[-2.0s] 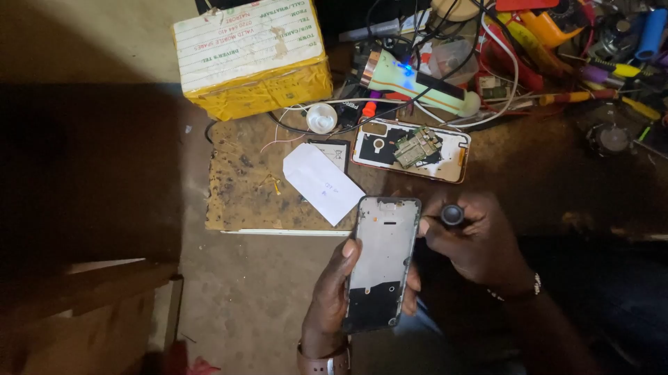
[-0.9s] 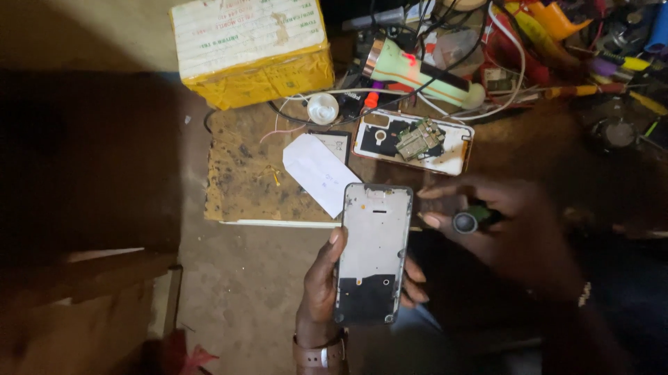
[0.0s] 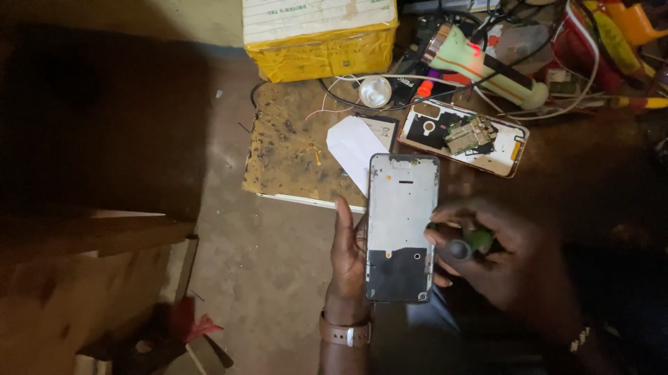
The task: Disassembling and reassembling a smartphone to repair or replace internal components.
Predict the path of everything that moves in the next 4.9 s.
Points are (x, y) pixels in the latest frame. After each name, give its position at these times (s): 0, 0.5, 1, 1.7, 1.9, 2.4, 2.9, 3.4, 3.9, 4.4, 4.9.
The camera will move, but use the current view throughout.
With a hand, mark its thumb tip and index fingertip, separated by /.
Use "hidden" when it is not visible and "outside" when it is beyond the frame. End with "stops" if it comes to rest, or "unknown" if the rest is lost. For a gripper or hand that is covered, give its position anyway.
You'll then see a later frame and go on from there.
smartphone chassis: (402, 228) (395, 216) (451, 230) (442, 226) (355, 184) (296, 181) (362, 183) (244, 202) (214, 217) (227, 204) (232, 202)
green screwdriver: (470, 244) (467, 316) (563, 194) (603, 164) (613, 135) hidden hidden hidden hidden hidden hidden
small orange flex cable: (317, 155) (317, 155) (317, 155) (317, 155) (317, 155) (317, 155) (317, 155) (317, 155) (317, 155) (304, 145) (294, 162)
left hand: (339, 201)/(406, 190) (343, 194)/(375, 168) (373, 208)/(471, 207) (384, 220)/(467, 203) (300, 210)/(355, 163) (264, 214)/(290, 151) (316, 216)/(357, 153) (230, 236)/(226, 176) (205, 247)/(195, 200) (216, 234)/(208, 194) (221, 232)/(215, 191)
right hand: (433, 243)/(435, 228) (424, 269)/(416, 242) (496, 192)/(491, 192) (564, 163)/(547, 170) (602, 146)/(591, 139) (519, 143)/(525, 127) (474, 141)/(458, 102) (481, 154)/(450, 120) (370, 154)/(361, 144) (316, 144)/(315, 143) (308, 156)/(308, 148)

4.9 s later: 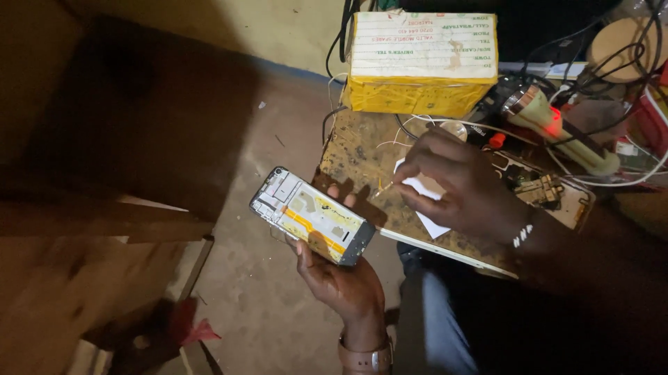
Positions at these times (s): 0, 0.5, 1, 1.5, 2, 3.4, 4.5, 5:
small orange flex cable: (384, 190) (387, 206) (405, 213) (426, 222) (453, 233) (370, 179) hidden (442, 195)
small metal razor blade: hidden hidden hidden hidden hidden hidden (390, 160) (438, 158)
right hand: (395, 186)/(398, 179) (399, 203)/(405, 195) (459, 235)/(459, 232) (444, 212)/(440, 209) (450, 237)/(454, 230) (385, 181)/(382, 179) (393, 176)/(399, 180) (457, 165)/(447, 180)

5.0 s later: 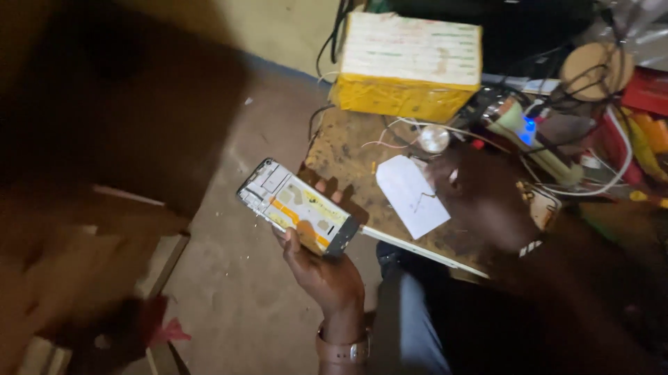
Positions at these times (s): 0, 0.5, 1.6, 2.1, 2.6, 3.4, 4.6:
smartphone chassis: (297, 208) (311, 207) (315, 206) (452, 231) (575, 225) (563, 235) (563, 235)
small white paper envelope: (411, 196) (411, 196) (411, 196) (411, 196) (411, 196) (411, 196) (545, 266)
left hand: (291, 231)/(278, 197) (305, 229)/(288, 191) (309, 222)/(290, 192) (436, 252)/(434, 210) (555, 232)/(541, 185) (363, 159)/(368, 148) (362, 152)/(361, 153)
right hand: (437, 169)/(428, 183) (426, 197)/(427, 194) (425, 195)/(426, 192) (646, 225)/(643, 225) outside (606, 243)/(603, 235) (524, 271)/(494, 234)

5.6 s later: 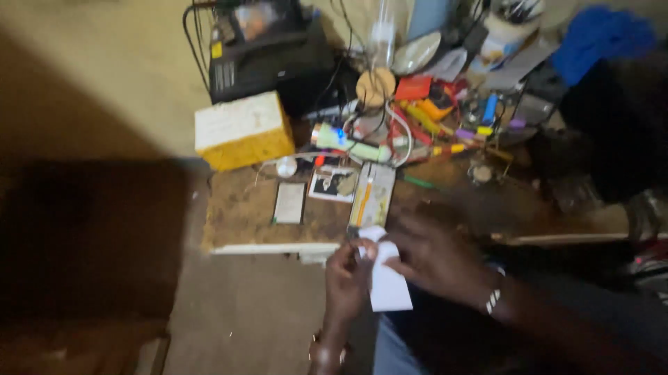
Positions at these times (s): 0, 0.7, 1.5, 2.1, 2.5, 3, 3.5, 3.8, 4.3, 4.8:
small white paper envelope: (387, 273) (382, 259) (378, 258) (382, 260) (388, 271) (386, 268) (397, 274) (398, 278) stops
small metal razor blade: hidden (381, 237) (384, 251) (384, 262) (387, 277) (391, 298) (400, 284) (405, 276) (401, 257) (397, 239)
left hand: (372, 247)/(372, 246) (392, 257)/(374, 228) (351, 242)/(375, 219) (366, 245)/(388, 223) (377, 254)/(398, 222) (372, 256)/(398, 226) (413, 311)/(410, 253) (415, 319)/(419, 259) (418, 319)/(413, 282) (389, 264)/(406, 261)
right hand: (381, 261)/(375, 241) (389, 236)/(389, 239) (391, 253)/(398, 268) (390, 259)/(392, 260) (393, 262)/(401, 268) (392, 288)/(401, 294) (418, 270)/(420, 266) (414, 281)/(414, 274) (413, 277)/(406, 259) (404, 256)/(403, 250)

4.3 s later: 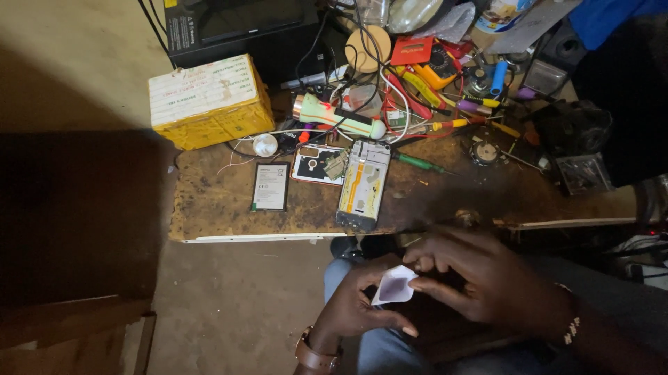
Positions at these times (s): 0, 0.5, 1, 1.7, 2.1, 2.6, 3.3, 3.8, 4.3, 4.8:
small white paper envelope: (395, 286) (391, 283) (395, 287) (395, 291) (396, 292) (396, 291) (386, 281) (385, 274) (390, 266) (228, 179)
small metal razor blade: (399, 264) (394, 243) (398, 238) (399, 241) (399, 245) (405, 238) hidden hidden hidden hidden
left hand: (418, 335)/(412, 290) (384, 267)/(402, 260) (387, 273)/(404, 270) (386, 274)/(407, 270) (387, 275)/(409, 272) (386, 272)/(408, 271) (371, 254)/(360, 267) (381, 252)/(383, 266) (394, 266)/(387, 241) (246, 195)/(197, 171)
right hand: (413, 289)/(405, 267) (403, 263)/(401, 256) (404, 252)/(401, 234) (408, 244)/(408, 244) (403, 248)/(406, 253) (414, 238)/(412, 241) (393, 287)/(394, 278) (399, 246)/(396, 238) (399, 232)/(400, 237) (511, 158)/(497, 143)

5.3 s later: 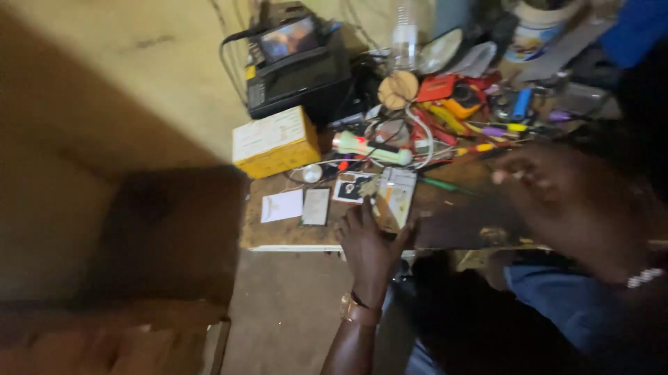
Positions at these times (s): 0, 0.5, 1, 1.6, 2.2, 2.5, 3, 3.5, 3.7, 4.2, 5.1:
smartphone chassis: (396, 200) (393, 198) (358, 188) (340, 200) (381, 232) (381, 234) (393, 242) (389, 250) (390, 249) (391, 258) (404, 258)
left hand: (411, 223)/(370, 198) (414, 218)/(367, 204) (381, 207)/(345, 192) (358, 214)/(341, 204) (385, 232)/(377, 221) (376, 235)/(382, 213) (372, 233)/(397, 220) (373, 229)/(407, 217) (383, 231)/(406, 243) (382, 253)/(412, 259) (382, 249)/(420, 244)
right hand: (502, 176)/(499, 172) (519, 186)/(515, 177) (496, 200)/(496, 196) (464, 189)/(464, 195) (450, 199)/(445, 201) (442, 193)/(446, 189) (383, 206)/(387, 204) (376, 227)/(374, 215) (372, 229)/(379, 225) (377, 240)/(380, 226) (388, 207)/(380, 195)

